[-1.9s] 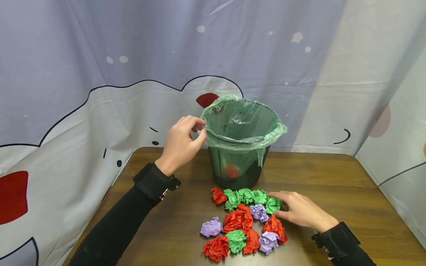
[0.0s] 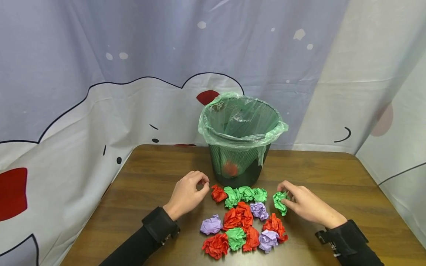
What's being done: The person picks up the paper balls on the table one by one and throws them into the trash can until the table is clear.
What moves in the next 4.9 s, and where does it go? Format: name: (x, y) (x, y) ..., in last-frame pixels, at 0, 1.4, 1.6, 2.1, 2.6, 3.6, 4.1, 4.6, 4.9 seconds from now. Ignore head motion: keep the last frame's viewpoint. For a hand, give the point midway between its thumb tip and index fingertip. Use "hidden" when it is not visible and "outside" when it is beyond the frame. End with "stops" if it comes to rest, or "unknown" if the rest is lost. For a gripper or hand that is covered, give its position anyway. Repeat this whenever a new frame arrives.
green crumpled paper ball: (281, 202) (308, 136) (304, 123) (276, 105) (241, 167) stops
left hand: (205, 183) (207, 189) (207, 189) (207, 189) (207, 190) (209, 190) (210, 188) (215, 184) (222, 186)
right hand: (275, 195) (306, 131) (301, 119) (273, 100) (263, 108) (290, 151) (286, 170) (282, 181) (279, 184)

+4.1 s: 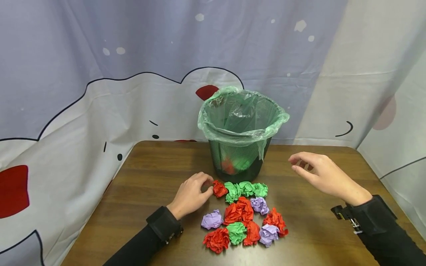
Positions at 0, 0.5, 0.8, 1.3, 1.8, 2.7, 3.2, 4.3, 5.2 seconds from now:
small red crumpled paper ball: (220, 189) (220, 189) (220, 188) (222, 189) (222, 189) (217, 174) (211, 153) (209, 110) (224, 88)
left hand: (211, 184) (215, 180) (222, 182) (224, 185) (221, 188) (217, 174) (210, 151) (208, 108) (223, 89)
right hand: (287, 165) (282, 177) (280, 180) (278, 183) (279, 185) (279, 189) stops

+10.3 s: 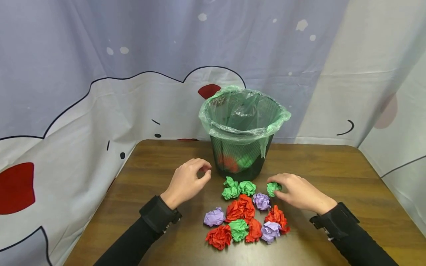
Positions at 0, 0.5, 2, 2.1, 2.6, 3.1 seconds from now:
small green crumpled paper ball: (274, 188) (282, 176) (300, 113) (299, 107) (284, 87) (262, 86)
left hand: (207, 170) (209, 173) (211, 180) stops
right hand: (266, 186) (275, 174) (294, 113) (294, 108) (278, 86) (256, 87)

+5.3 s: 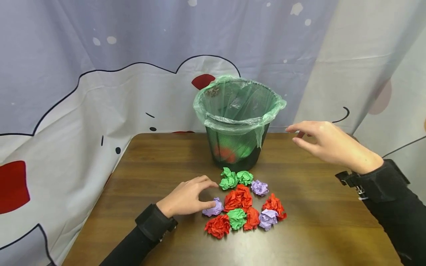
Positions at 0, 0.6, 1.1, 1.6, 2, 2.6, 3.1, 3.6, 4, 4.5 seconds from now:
purple crumpled paper ball: (214, 208) (214, 207) (213, 208) (213, 206) (213, 197) (207, 160) (204, 129) (203, 101) (204, 84) (217, 72)
left hand: (215, 194) (216, 201) (216, 206) (215, 203) (214, 194) (207, 158) (202, 127) (201, 99) (203, 83) (217, 71)
right hand: (286, 136) (285, 155) (282, 166) (282, 172) (281, 175) (280, 179) (279, 180) stops

